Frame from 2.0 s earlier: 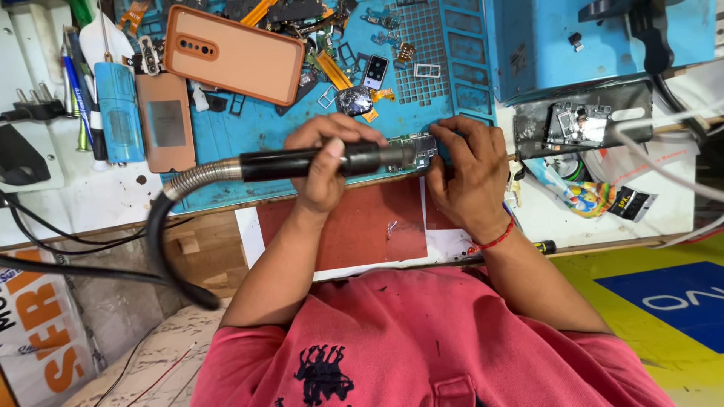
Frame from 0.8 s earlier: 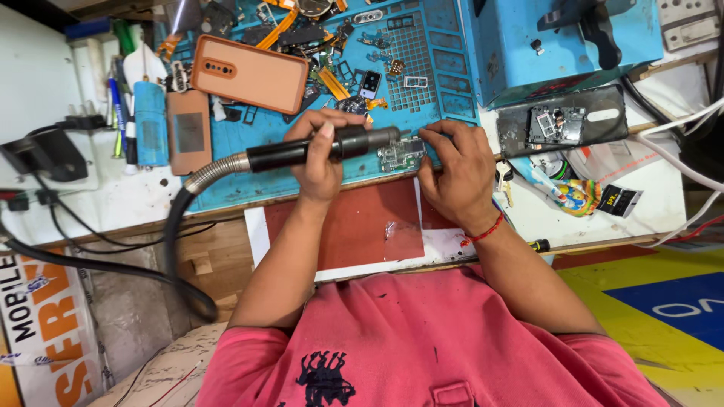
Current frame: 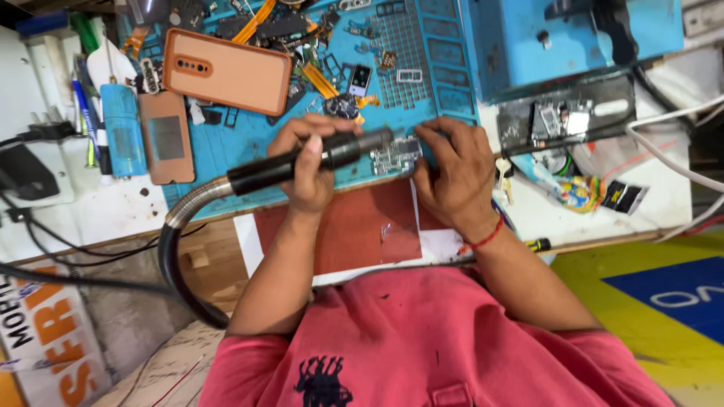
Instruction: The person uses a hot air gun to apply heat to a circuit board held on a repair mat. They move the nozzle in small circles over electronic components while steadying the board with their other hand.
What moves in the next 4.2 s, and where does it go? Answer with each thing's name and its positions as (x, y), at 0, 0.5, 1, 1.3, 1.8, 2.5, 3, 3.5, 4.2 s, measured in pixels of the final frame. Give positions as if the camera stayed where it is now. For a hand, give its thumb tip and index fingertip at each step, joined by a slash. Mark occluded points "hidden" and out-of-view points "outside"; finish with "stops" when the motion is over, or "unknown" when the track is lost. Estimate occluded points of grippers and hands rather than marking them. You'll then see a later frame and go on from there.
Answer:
black hot air gun with hose: (301, 163) (297, 145) (301, 150) (294, 142) (303, 145) (308, 151) (301, 152) (299, 154) (314, 155)
small green circuit board: (396, 157) (398, 144) (397, 146) (396, 144) (399, 145) (398, 142) (398, 139) (415, 142) (404, 138)
left hand: (314, 141)/(326, 138) (313, 118)/(329, 115) (320, 129)/(335, 127) (309, 119)/(326, 117) (321, 121)/(336, 120) (329, 136)/(344, 134) (322, 132)/(336, 131) (312, 128)/(327, 123) (337, 139)/(347, 136)
right hand: (425, 162)/(422, 129) (426, 150)/(423, 118) (423, 150)/(419, 118) (424, 150)/(419, 118) (429, 149)/(424, 118) (425, 149)/(421, 120) (416, 154)/(425, 111) (397, 159)/(435, 116) (430, 149)/(426, 111)

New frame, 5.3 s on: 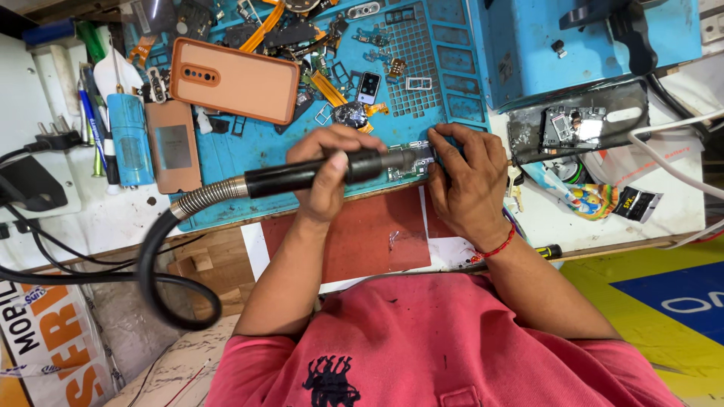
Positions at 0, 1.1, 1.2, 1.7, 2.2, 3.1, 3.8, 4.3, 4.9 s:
left hand: (341, 156)/(353, 148) (333, 148)/(345, 142) (344, 156)/(355, 152) (341, 159)/(354, 153) (337, 156)/(348, 148) (353, 164)/(362, 158) (340, 155)/(354, 154) (332, 144)/(346, 144) (344, 157)/(354, 151)

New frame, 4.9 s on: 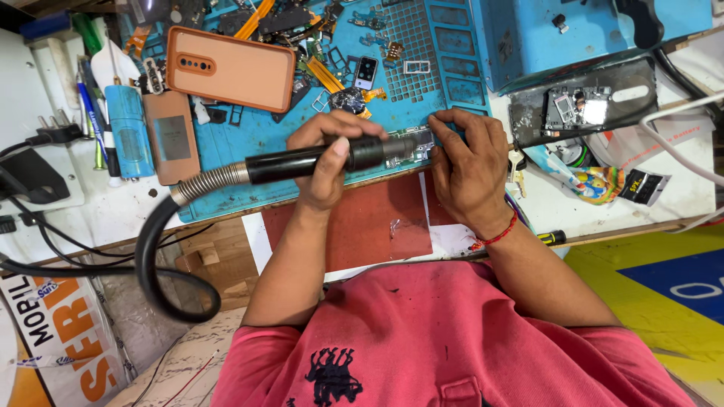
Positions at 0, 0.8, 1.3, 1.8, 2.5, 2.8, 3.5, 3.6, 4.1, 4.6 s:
black hot air gun with hose: (319, 159) (317, 161) (312, 168) (293, 175) (301, 171) (308, 170) (305, 181) (302, 178) (300, 171) (318, 176)
left hand: (342, 142)/(353, 136) (337, 140)/(351, 134) (337, 148)/(348, 141) (306, 151)/(323, 147) (324, 149)/(336, 139) (329, 152)/(341, 145) (324, 161)/(338, 154) (323, 156)/(334, 148) (320, 148)/(332, 139) (340, 155)/(348, 145)
right hand: (438, 148)/(433, 117) (437, 150)/(432, 119) (439, 149)/(433, 120) (426, 155)/(423, 131) (429, 148)/(414, 125) (429, 148)/(415, 125) (433, 152)/(425, 129) (430, 151)/(425, 128) (426, 147)/(417, 122) (428, 145)/(417, 122)

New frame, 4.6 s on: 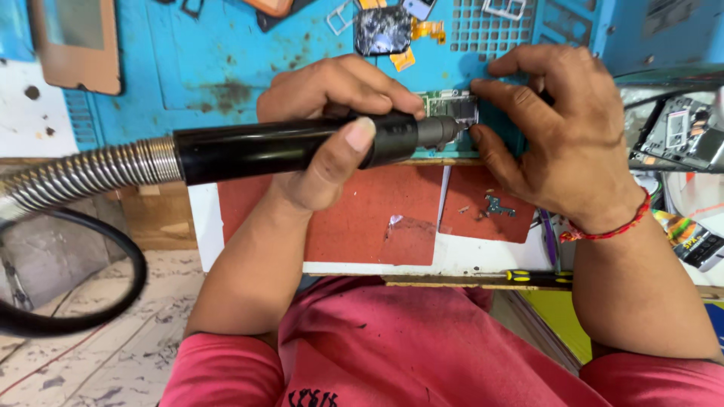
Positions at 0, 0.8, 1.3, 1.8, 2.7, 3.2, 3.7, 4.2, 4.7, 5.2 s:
black hot air gun with hose: (303, 145) (310, 147) (310, 149) (291, 146) (302, 145) (300, 138) (296, 134) (295, 129) (301, 133) (292, 130)
left hand: (356, 117)/(370, 99) (360, 116)/(370, 102) (360, 120)/(373, 102) (341, 126)/(361, 104) (350, 121)/(368, 100) (337, 106)/(359, 91) (340, 103)/(362, 89) (347, 103)/(364, 88) (357, 108)/(369, 92) (343, 109)/(360, 93)
right hand: (481, 128)/(481, 87) (482, 131)/(489, 92) (485, 133)/(491, 94) (492, 132)/(494, 97) (489, 132)/(495, 98) (486, 135)/(491, 96) (487, 133)/(490, 91) (481, 134)/(485, 95) stops

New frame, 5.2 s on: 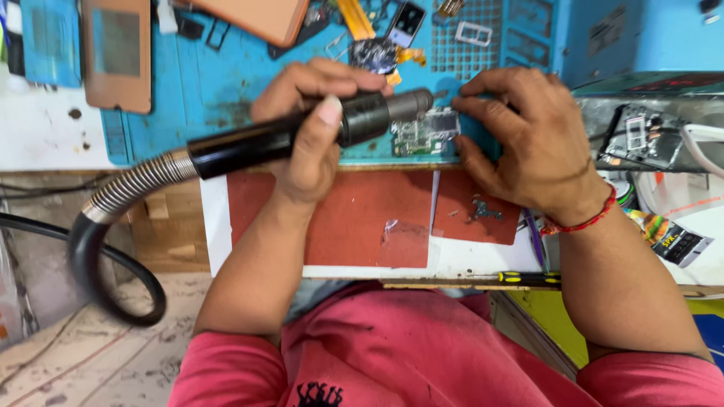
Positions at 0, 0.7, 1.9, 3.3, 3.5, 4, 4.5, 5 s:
black hot air gun with hose: (294, 136) (313, 145) (289, 139) (309, 152) (297, 143) (287, 138) (287, 134) (304, 140)
left hand: (337, 116)/(352, 105) (349, 124)/(363, 109) (332, 111)/(349, 101) (349, 127)/(363, 118) (331, 116)/(349, 105) (330, 114)/(344, 100) (330, 108)/(344, 95) (347, 119)/(359, 107)

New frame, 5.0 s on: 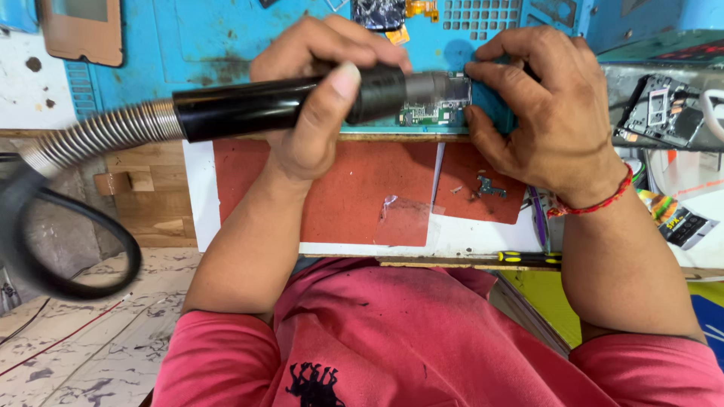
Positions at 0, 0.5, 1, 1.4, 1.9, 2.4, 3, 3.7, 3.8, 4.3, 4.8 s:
black hot air gun with hose: (296, 104) (310, 114) (305, 114) (295, 102) (290, 106) (295, 107) (286, 92) (295, 115) (289, 102) (291, 110) (294, 109)
left hand: (347, 79)/(360, 67) (359, 87)/(370, 75) (350, 87)/(365, 75) (342, 82)/(359, 64) (340, 83)/(357, 68) (338, 77)/(354, 65) (337, 69)/(351, 59) (337, 88)/(356, 79) (335, 75)/(351, 69) stops

